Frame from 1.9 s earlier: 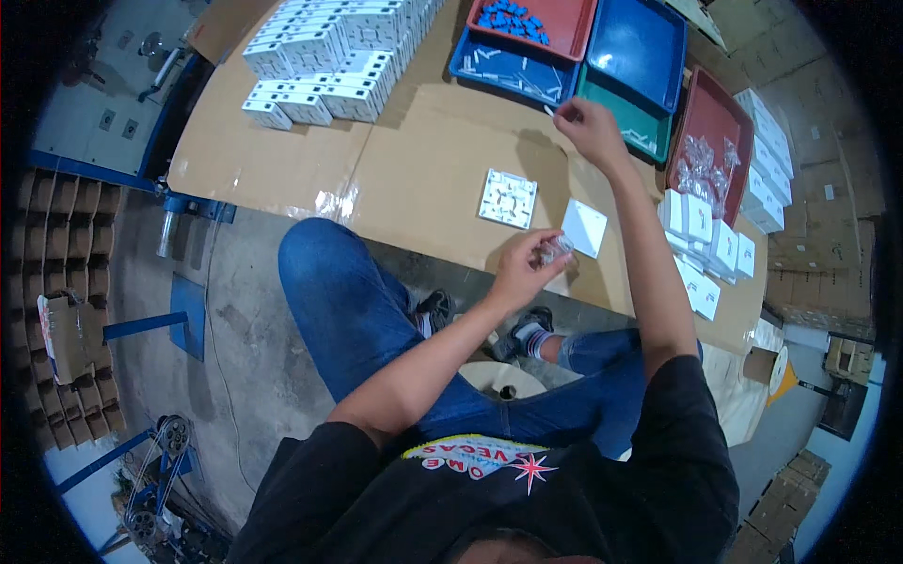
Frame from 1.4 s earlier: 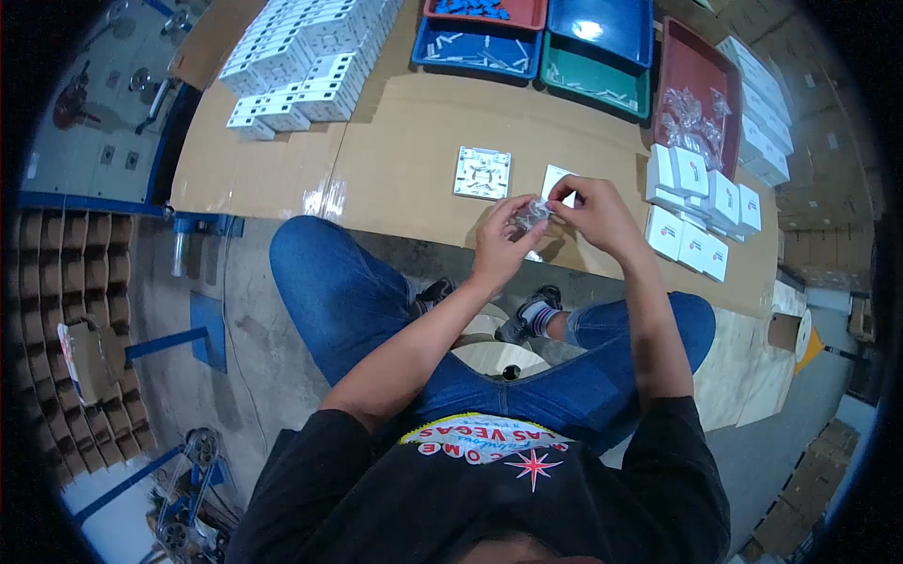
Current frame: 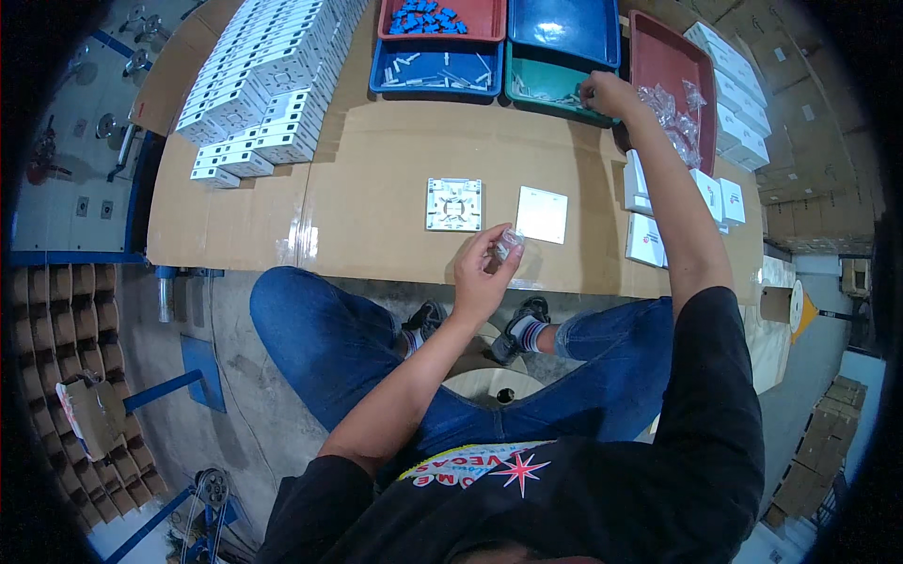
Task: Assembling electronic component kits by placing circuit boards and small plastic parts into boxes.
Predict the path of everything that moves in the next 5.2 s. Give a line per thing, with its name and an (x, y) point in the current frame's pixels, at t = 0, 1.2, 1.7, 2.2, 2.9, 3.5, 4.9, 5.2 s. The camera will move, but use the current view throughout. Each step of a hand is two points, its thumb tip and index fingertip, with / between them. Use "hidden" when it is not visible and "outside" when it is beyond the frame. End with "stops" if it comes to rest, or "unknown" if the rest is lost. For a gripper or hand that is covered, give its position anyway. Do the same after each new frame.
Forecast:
small clear plastic bag: (505, 245) (516, 256) (515, 257) (518, 256) (535, 261) (524, 256) (527, 260) (519, 265)
thin translucent plastic sleeve: hidden (564, 207) (540, 240) (526, 247) hidden hidden hidden hidden
left hand: (518, 251)/(508, 229) (530, 261)/(517, 235) (533, 261)/(519, 232) (534, 265)/(523, 235) (531, 265)/(529, 240) (509, 250)/(511, 242) stops
right hand: (590, 101)/(584, 96) (575, 217)/(567, 205) (563, 250)/(559, 242) (544, 253)/(544, 244) (548, 272)/(549, 266) (548, 263)/(545, 253) (538, 255)/(536, 251) (531, 256)/(530, 254)

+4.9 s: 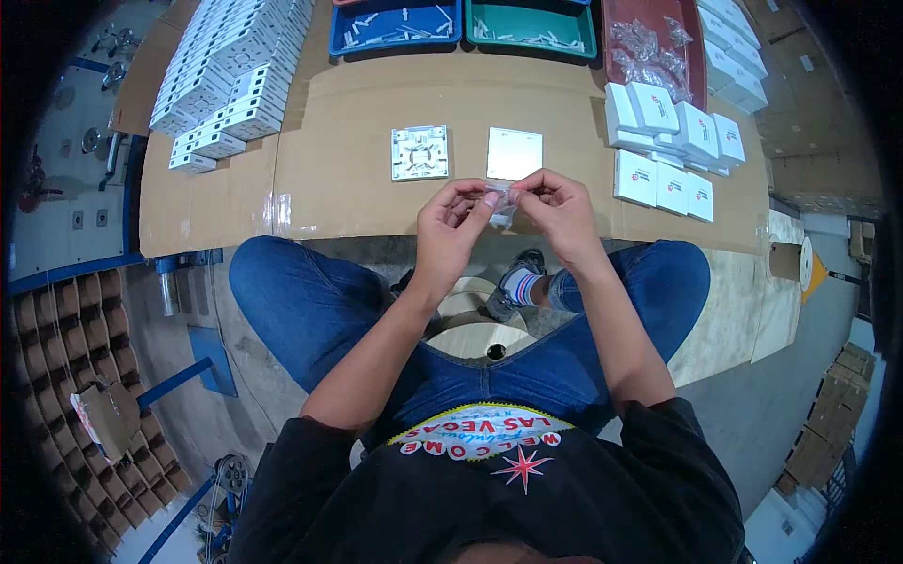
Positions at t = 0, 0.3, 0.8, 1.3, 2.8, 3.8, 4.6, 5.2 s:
small clear plastic bag: (501, 202) (492, 208) (495, 211) (492, 211) (415, 156) stops
left hand: (487, 195)/(489, 187) (482, 194)/(484, 186) (491, 200)/(493, 189) (489, 196)/(492, 189) (411, 151)/(411, 142) (419, 159)/(412, 155) (422, 187)/(381, 128) (433, 185)/(393, 134)
right hand: (513, 196)/(511, 192) (506, 198)/(505, 196) (508, 204)/(506, 199) (503, 200)/(503, 197) (444, 153)/(441, 147) (457, 167)/(443, 158) (455, 171)/(441, 151) (448, 156)/(446, 148)

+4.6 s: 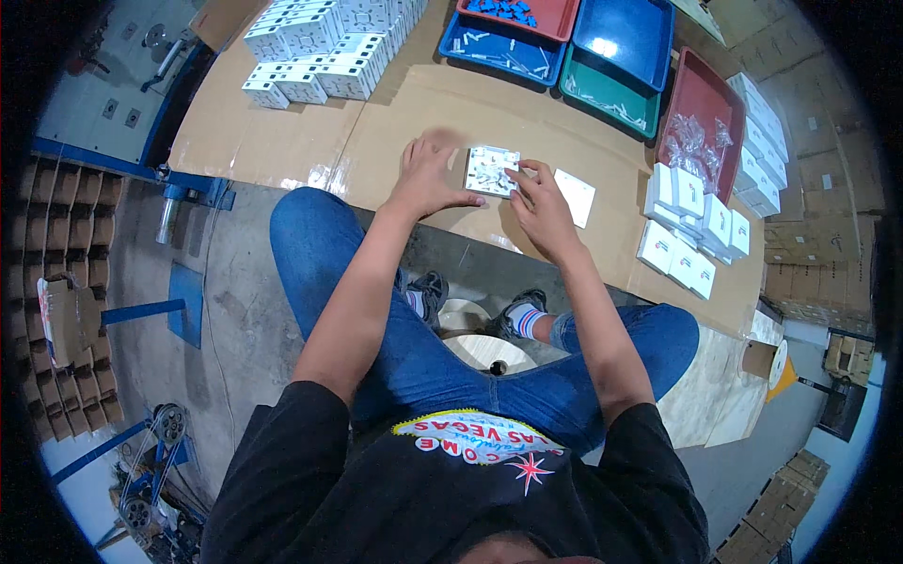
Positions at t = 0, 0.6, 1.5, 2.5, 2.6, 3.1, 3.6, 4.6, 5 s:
small blue plastic connector: hidden hidden hidden hidden hidden (534, 22) (558, 40) (505, 138) (484, 141)
right hand: (514, 195)/(508, 175) (513, 181)/(512, 173) (512, 171)/(514, 165) (555, 35)/(554, 28) (550, 27)/(546, 19) (543, 30)/(536, 16) (568, 59)/(550, 41) (516, 127)/(510, 123) (490, 155)/(489, 136)

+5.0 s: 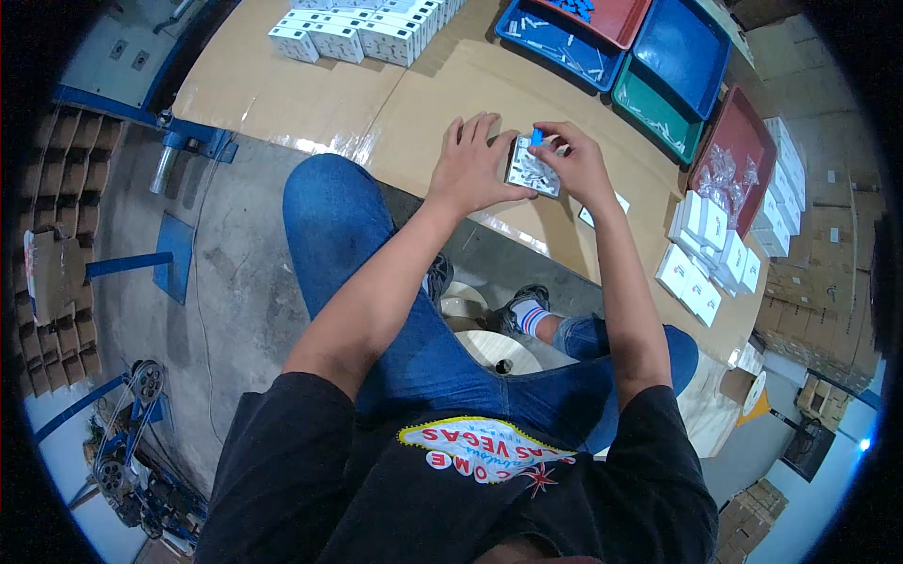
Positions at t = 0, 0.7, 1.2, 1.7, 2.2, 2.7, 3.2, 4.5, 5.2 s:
small clear plastic bag: (533, 172) (533, 172) (533, 172) (533, 172) (533, 172) (552, 188) (564, 214) hidden hidden
white square box base: (535, 168) (535, 168) (535, 168) (535, 168) (534, 157) (563, 192) (578, 214) (569, 217) (569, 219)
white square lid with logo: (607, 210) (607, 210) (607, 210) (607, 210) (599, 203) (670, 238) (660, 217) (585, 227) (582, 226)
small blue plastic connector: (536, 137) (525, 142) (524, 143) (527, 140) (527, 140) (539, 163) (565, 180) (567, 190) hidden
left hand: (531, 195)/(515, 130) (531, 194)/(514, 130) (527, 193)/(514, 132) (524, 189)/(510, 133) (525, 180)/(509, 120) (527, 166)/(552, 164) (551, 176)/(591, 181) (551, 181)/(586, 189) (554, 186)/(582, 195)
right hand: (533, 150)/(535, 130) (526, 154)/(527, 133) (522, 159)/(526, 127) (535, 167)/(546, 136) (602, 209)/(619, 213) (675, 230)/(667, 211) (685, 226)/(660, 191) (561, 260)/(589, 208) (558, 260)/(588, 207)

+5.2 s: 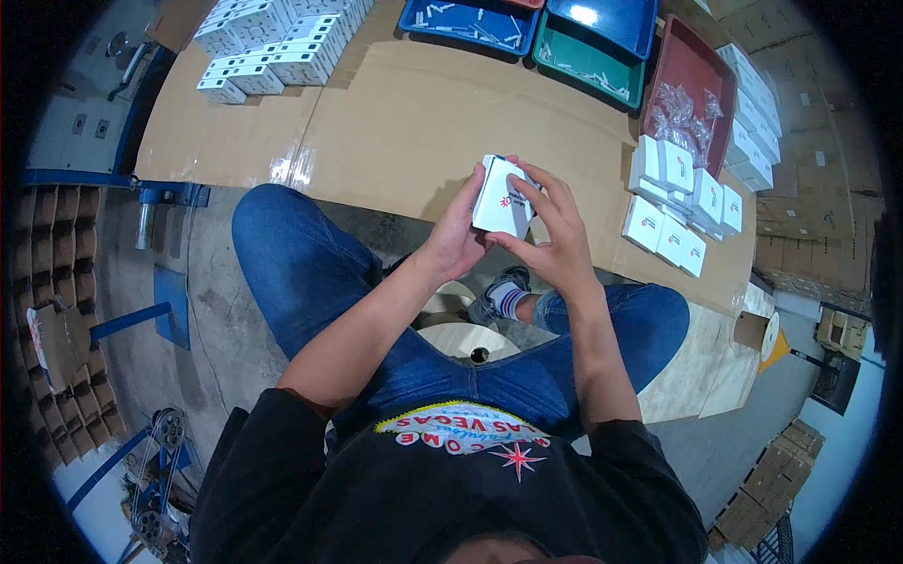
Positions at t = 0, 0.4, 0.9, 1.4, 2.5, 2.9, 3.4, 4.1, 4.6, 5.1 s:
white square box base: (497, 193) (498, 194) (500, 196) (504, 191) (502, 185) (510, 199) (514, 196) (518, 198) (512, 191) (492, 176)
white square lid with logo: (504, 197) (507, 197) (504, 199) (510, 192) (504, 198) (510, 211) (515, 207) (517, 208) (511, 199) (494, 173)
left hand: (475, 164)/(514, 166) (478, 165)/(516, 170) (475, 165)/(514, 173) (496, 187)/(511, 172) (492, 214)/(494, 188) (489, 221)/(504, 190) (501, 217)/(504, 179) (498, 215)/(502, 185) (497, 203)/(498, 185) (469, 155)/(477, 151)
right hand: (495, 238)/(511, 176) (499, 237)/(515, 175) (496, 237)/(511, 176) (499, 235)/(515, 172) (519, 221)/(522, 192) (528, 219)/(531, 194) (530, 215)/(529, 195) (526, 216)/(534, 182) (516, 210)/(519, 192) (515, 189)/(532, 161)

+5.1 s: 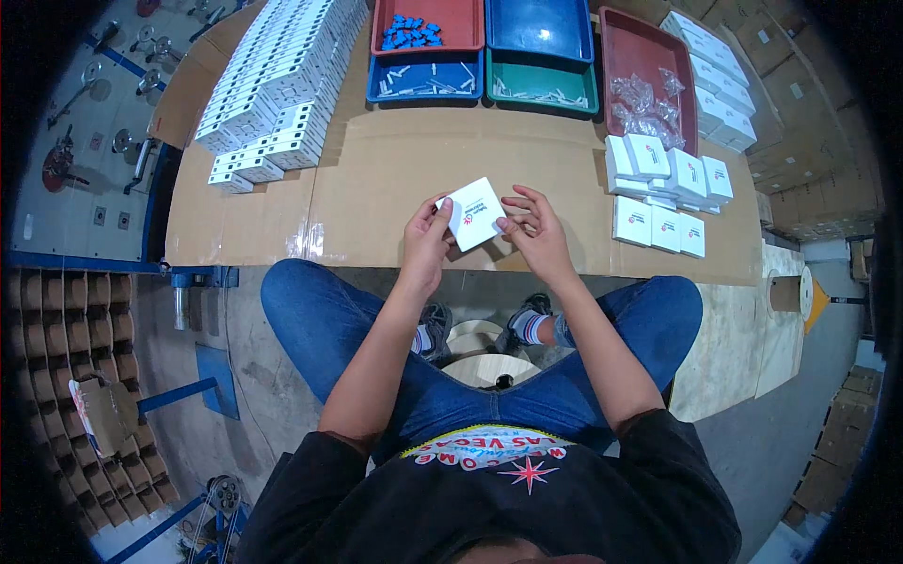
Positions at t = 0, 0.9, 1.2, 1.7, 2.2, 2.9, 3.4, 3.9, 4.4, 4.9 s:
white square box base: (473, 216) (497, 207) (380, 179) (289, 113) (296, 92) (288, 93) stops
white square lid with logo: (473, 213) (505, 192) (394, 162) (301, 96) (305, 78) (297, 80) hidden hidden hidden hidden
closed white box with logo: (646, 155) (646, 155) (646, 155) (646, 155) (646, 155) (646, 155) (646, 155) (646, 155) (651, 158) (568, 212)
left hand: (450, 201)/(458, 196) (463, 232)/(462, 244) (521, 304)/(515, 299) (538, 325)/(530, 313) (536, 324)/(527, 314) (536, 325)/(534, 315) (533, 338)/(524, 323) (515, 339)/(506, 332) (502, 334)/(494, 326) (544, 304)/(533, 232)
right hand: (499, 222)/(509, 192) (506, 208)/(505, 201) (407, 179)/(409, 170) (314, 115)/(323, 100) (321, 90)/(333, 74) (308, 93)/(325, 83) (365, 140)/(369, 138) (605, 169)/(610, 153) (650, 181)/(634, 131) (570, 251)/(570, 190)

